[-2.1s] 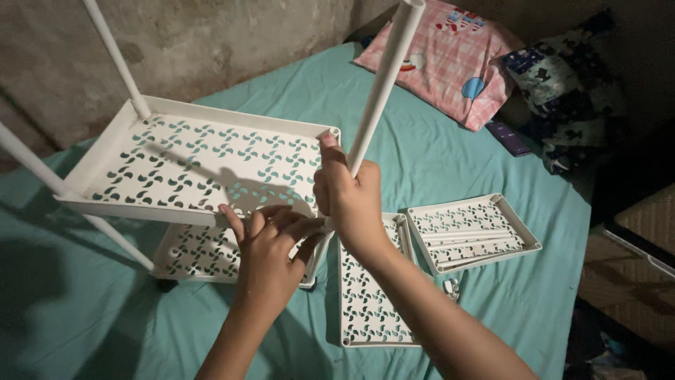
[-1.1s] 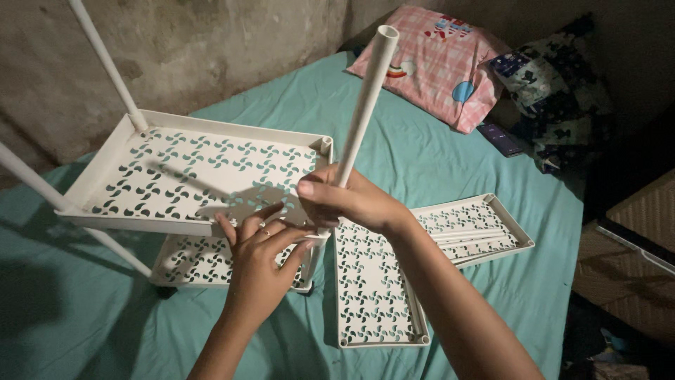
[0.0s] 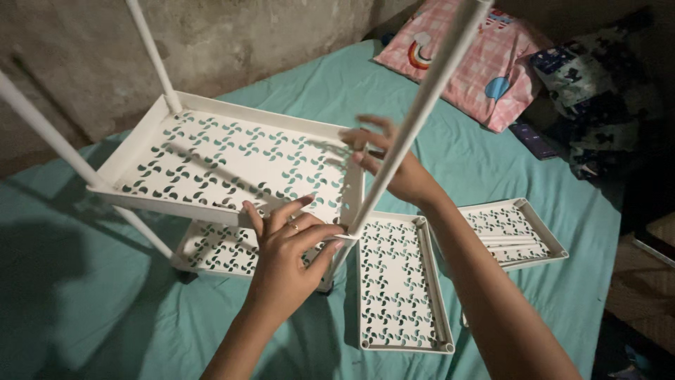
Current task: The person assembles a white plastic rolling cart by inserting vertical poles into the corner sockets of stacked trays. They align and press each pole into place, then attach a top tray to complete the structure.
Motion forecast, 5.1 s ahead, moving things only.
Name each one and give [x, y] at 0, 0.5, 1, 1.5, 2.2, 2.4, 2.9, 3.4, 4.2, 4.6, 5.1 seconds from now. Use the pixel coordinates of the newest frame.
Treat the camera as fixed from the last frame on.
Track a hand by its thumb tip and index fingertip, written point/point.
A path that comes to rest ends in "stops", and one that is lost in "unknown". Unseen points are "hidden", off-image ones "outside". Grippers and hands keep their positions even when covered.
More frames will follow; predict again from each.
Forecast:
white plastic rolling cart: [237, 174] [252, 169] [270, 168] [276, 171] [264, 175] [266, 176] [258, 173] [255, 174] [245, 178] stops
white plastic pole: [406, 137] [385, 136] [349, 138] [222, 147] [165, 140] [155, 146] [108, 139] [123, 151] [139, 161] stops
white plastic pole: [433, 283] [433, 283] [433, 283] [433, 283] [433, 283] [433, 283] [433, 283] [433, 283] [441, 279] [446, 278] [458, 278]
left hand: [340, 244]/[340, 236] [343, 271]/[318, 243] [321, 259]/[300, 242] [273, 262]/[262, 199] [244, 262]/[197, 232] [298, 261]/[304, 233] [327, 245]/[342, 223] [329, 249]/[342, 225] [356, 274]/[348, 241] [402, 295]/[410, 257] [393, 307]/[391, 270]
right hand: [355, 155]/[345, 136] [371, 149]/[362, 134] [381, 166]/[371, 157] [370, 184]/[357, 160] [351, 204]/[346, 179] [355, 207]/[351, 186] [360, 217]/[344, 195] [398, 245]/[392, 240] [406, 280]/[421, 272] [407, 293]/[421, 279] [411, 296]/[414, 277]

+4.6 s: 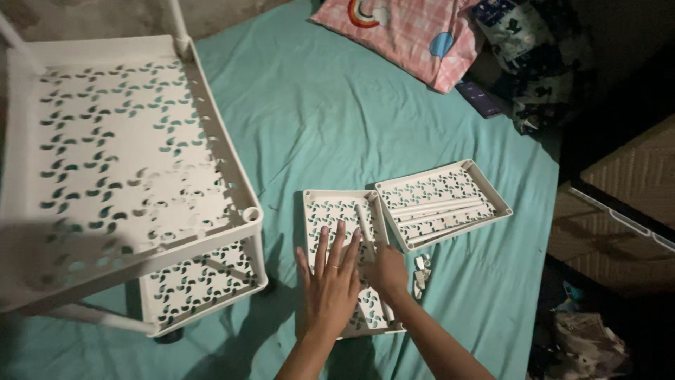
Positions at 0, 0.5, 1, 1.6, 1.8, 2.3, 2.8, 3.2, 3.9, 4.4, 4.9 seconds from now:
white plastic rolling cart: [127, 171] [127, 171] [127, 171] [127, 171] [127, 171] [153, 163] [168, 161] [175, 159] [195, 165] [198, 161] [197, 169]
white plastic pole: [374, 261] [374, 263] [365, 252] [345, 198] hidden hidden hidden hidden hidden hidden hidden
left hand: [355, 271]/[358, 233] [349, 283]/[343, 247] [333, 269]/[326, 242] [318, 233]/[307, 193] [318, 239]/[310, 193] [268, 211]/[259, 186] [267, 211]/[260, 175] [274, 214]/[269, 197] [288, 205]/[286, 199] [286, 210]/[281, 202] [282, 221]/[280, 208]
right hand: [364, 266]/[376, 250] [367, 269]/[370, 249] [352, 254]/[350, 244] [350, 180]/[342, 165] [339, 142]/[333, 125] [285, 104]/[290, 70] [295, 103]/[303, 71] [295, 136]/[282, 97] [301, 166]/[290, 159] [303, 167]/[292, 159] [300, 178]/[301, 171]

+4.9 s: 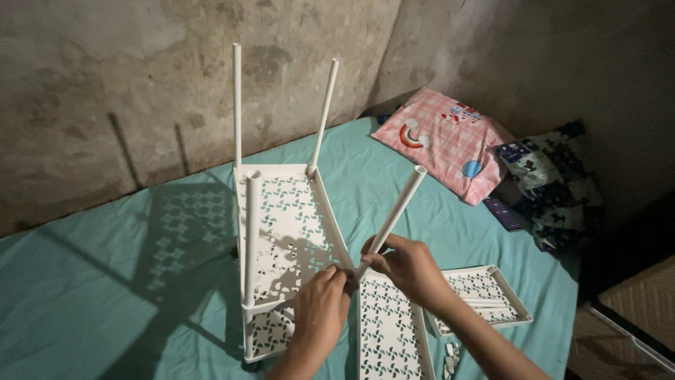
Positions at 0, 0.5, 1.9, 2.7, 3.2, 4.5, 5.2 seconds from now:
white plastic rolling cart: [290, 241] [289, 239] [286, 245] [320, 252] [314, 248] [320, 242] [307, 243]
white plastic pole: [387, 227] [382, 227] [383, 230] [424, 244] [411, 233] [449, 221] [416, 230]
left hand: [343, 293]/[343, 281] [346, 291]/[341, 281] [354, 297]/[345, 288] [387, 300]/[381, 300] [374, 298]/[370, 297] [395, 300]/[386, 295] [377, 294]/[369, 289]
right hand: [368, 260]/[369, 255] [366, 258]/[362, 250] [373, 257]/[365, 251] [413, 266]/[406, 260] [400, 261]/[392, 254] [419, 256]/[414, 249] [396, 258]/[397, 247]

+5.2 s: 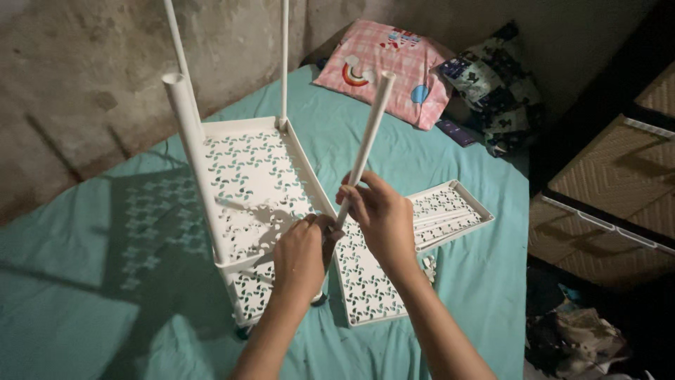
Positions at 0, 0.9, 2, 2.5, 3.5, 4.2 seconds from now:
white plastic pole: [361, 158] [344, 158] [351, 152] [350, 151] [352, 152] [361, 152]
left hand: [339, 230]/[332, 228] [328, 235]/[315, 232] [331, 228]/[319, 227] [328, 239]/[321, 228] [329, 236]/[323, 230] [339, 237]/[325, 229]
right hand: [347, 189]/[347, 180] [313, 171]/[316, 183] [318, 166]/[320, 191] [323, 147]/[345, 186] [337, 135]/[332, 178] [335, 155]/[350, 190]

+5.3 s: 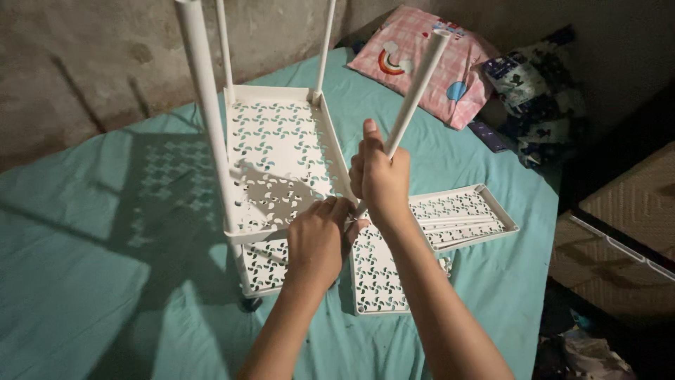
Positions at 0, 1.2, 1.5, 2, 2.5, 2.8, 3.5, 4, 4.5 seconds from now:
white plastic pole: [397, 135] [397, 128] [405, 132] [399, 133] [406, 133] [401, 135] [397, 131] [404, 129] [416, 131]
right hand: [371, 123]/[376, 164] [379, 109]/[394, 153] [388, 107]/[393, 153] [393, 100]/[384, 154] [389, 123]/[393, 158] [390, 127]/[389, 165] [380, 111]/[381, 158] [383, 112]/[383, 156] [409, 131]/[403, 165]

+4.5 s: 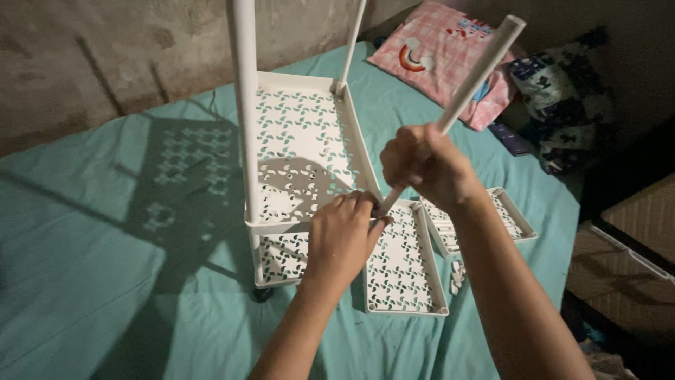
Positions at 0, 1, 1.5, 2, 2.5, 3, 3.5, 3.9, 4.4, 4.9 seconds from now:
white plastic rolling cart: [304, 160] [303, 161] [300, 156] [304, 157] [304, 163] [300, 165] [295, 176] [295, 173] [304, 176] [308, 182]
white plastic pole: [248, 121] [248, 121] [207, 100] [209, 96] [192, 78] [158, 64] [148, 53] [149, 40] [157, 37] outside
white plastic pole: [443, 127] [425, 128] [400, 127] [402, 126] [360, 140] [313, 139] [280, 154] [250, 139] [214, 147] [214, 138]
left hand: [387, 223]/[370, 208] [376, 218]/[366, 208] [374, 215]/[353, 208] [374, 220]/[353, 211] [346, 236]/[332, 217] [315, 246]/[307, 230] [285, 259]/[277, 238] [265, 250]/[252, 235] [253, 243]/[243, 226] [243, 239]/[237, 228]
right hand: [436, 127]/[427, 161] [413, 107]/[396, 157] [364, 117]/[377, 159] [392, 72]/[400, 133] [354, 206]/[349, 202] [356, 190]/[344, 170] [383, 177]/[380, 157] [379, 181]/[382, 165] [383, 195]/[385, 179] [384, 205]/[391, 193]

